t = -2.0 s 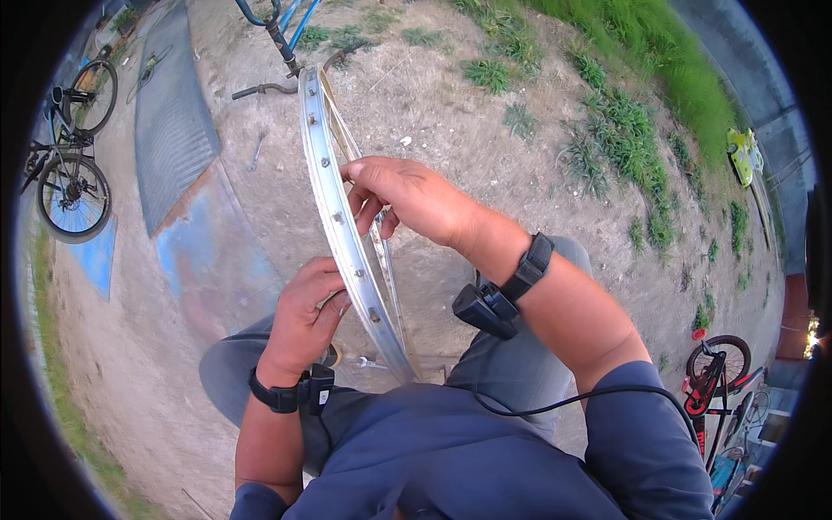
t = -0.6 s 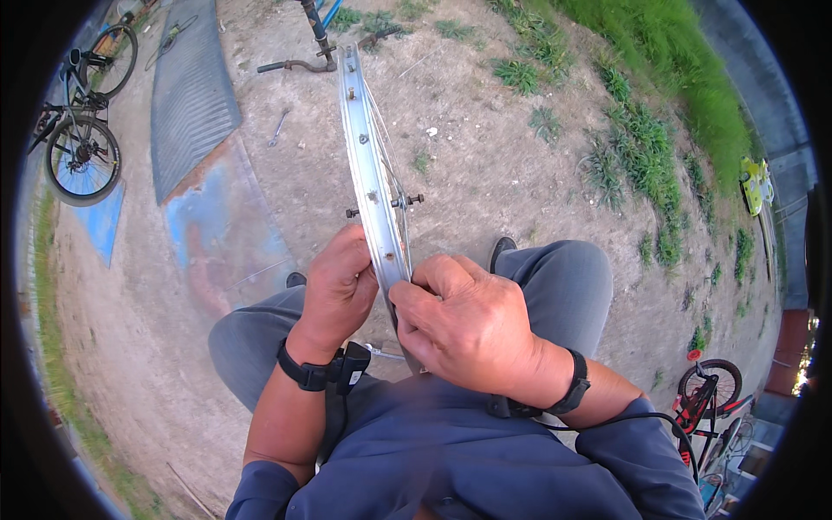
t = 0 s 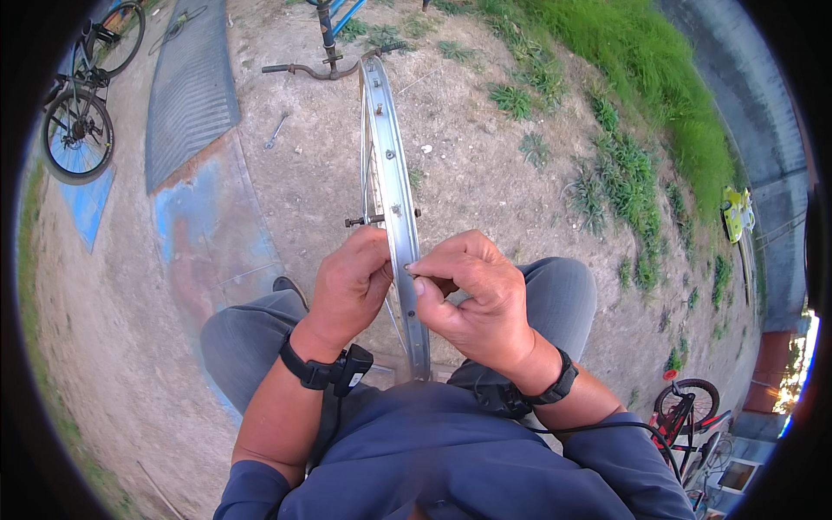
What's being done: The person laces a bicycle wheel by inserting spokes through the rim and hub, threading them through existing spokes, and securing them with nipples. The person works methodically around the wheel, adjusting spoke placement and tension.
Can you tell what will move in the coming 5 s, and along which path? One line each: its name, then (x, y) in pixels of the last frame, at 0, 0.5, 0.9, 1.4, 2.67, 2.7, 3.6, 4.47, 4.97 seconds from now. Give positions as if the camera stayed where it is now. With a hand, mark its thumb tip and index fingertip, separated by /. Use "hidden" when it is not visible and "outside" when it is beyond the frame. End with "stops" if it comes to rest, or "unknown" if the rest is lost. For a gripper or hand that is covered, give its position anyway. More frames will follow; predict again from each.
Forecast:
left hand: (396, 262)/(405, 244) (394, 253)/(405, 233) (401, 256)/(408, 233) (404, 259)/(412, 238) (412, 264)/(416, 242) (412, 265)/(417, 242) (411, 257)/(417, 245) (421, 256)/(424, 247) (422, 257)/(425, 247)
right hand: (420, 283)/(415, 268) (422, 282)/(425, 265) (428, 280)/(429, 263) (435, 273)/(435, 259) (436, 273)/(434, 257) (437, 273)/(435, 257) (441, 279)/(434, 264) (444, 275)/(443, 269) (452, 274)/(442, 261)

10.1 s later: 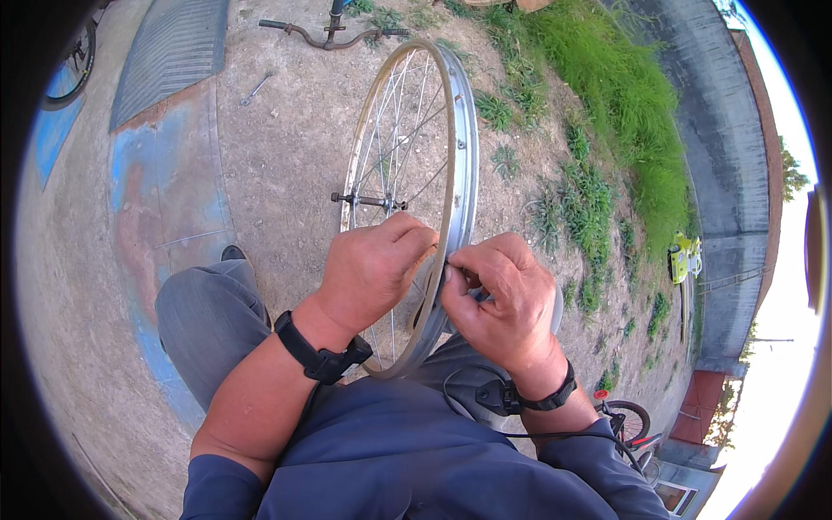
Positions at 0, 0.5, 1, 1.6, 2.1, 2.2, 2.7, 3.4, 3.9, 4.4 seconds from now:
right hand: (452, 275)/(455, 259) (451, 274)/(455, 265) (453, 273)/(456, 264) (458, 272)/(456, 256) (452, 272)/(458, 264) (457, 270)/(459, 257) (455, 272)/(458, 264) (457, 272)/(460, 264) (466, 266)/(463, 252) (466, 265)/(464, 255)

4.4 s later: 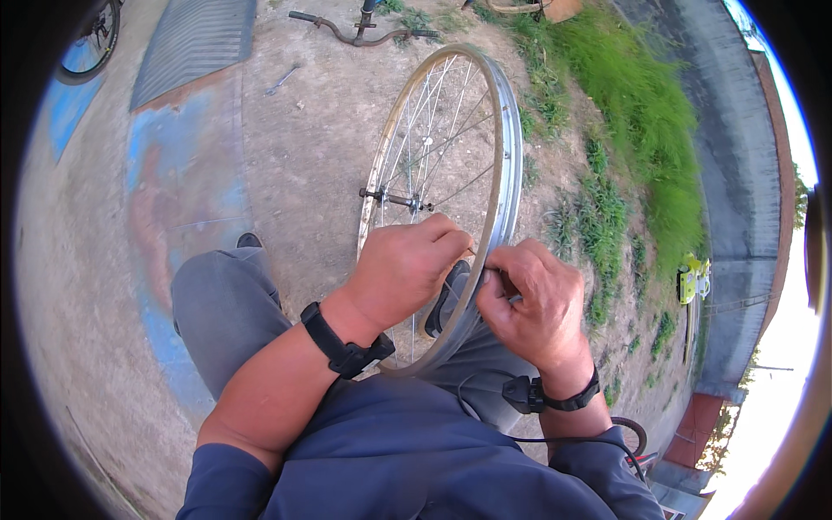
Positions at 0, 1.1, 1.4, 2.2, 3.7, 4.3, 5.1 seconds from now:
spoked metal bicycle wheel: (435, 205) (432, 206) (433, 207) (434, 207) (442, 203) (439, 184) (437, 176)
left hand: (459, 256)/(463, 246) (458, 254)/(462, 242) (458, 252)/(461, 243) (459, 252)/(464, 243) (431, 210)/(426, 183) (485, 318)/(460, 284) (482, 309)/(461, 294)
right hand: (492, 270)/(493, 260) (492, 268)/(494, 257) (494, 268)/(495, 257) (494, 268)/(495, 257) (498, 231)/(504, 221) (515, 177)/(521, 168) (521, 159)/(526, 140)

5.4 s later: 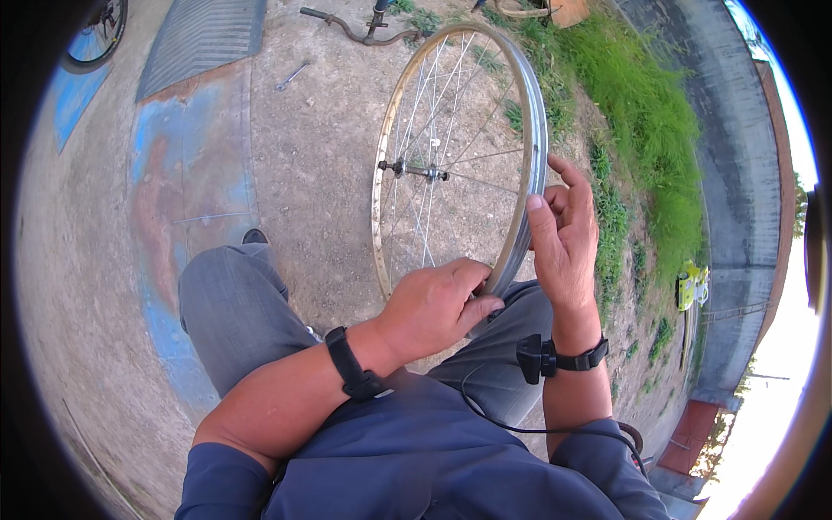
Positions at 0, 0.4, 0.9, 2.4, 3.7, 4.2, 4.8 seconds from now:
spoked metal bicycle wheel: (455, 175) (452, 173) (452, 188) (448, 176) (435, 166) (424, 155) (424, 155)
left hand: (498, 305)/(481, 285) (494, 298)/(480, 275) (499, 317)/(472, 300) (485, 291)/(480, 272) (463, 354)/(453, 337) (456, 351)/(445, 334) (453, 352)/(445, 333)
right hand: (524, 202)/(551, 162) (483, 259)/(500, 232) (532, 167)/(512, 175) (516, 195)/(513, 182) (509, 60)/(509, 71) (491, 37)/(495, 47) (492, 38)/(494, 50)

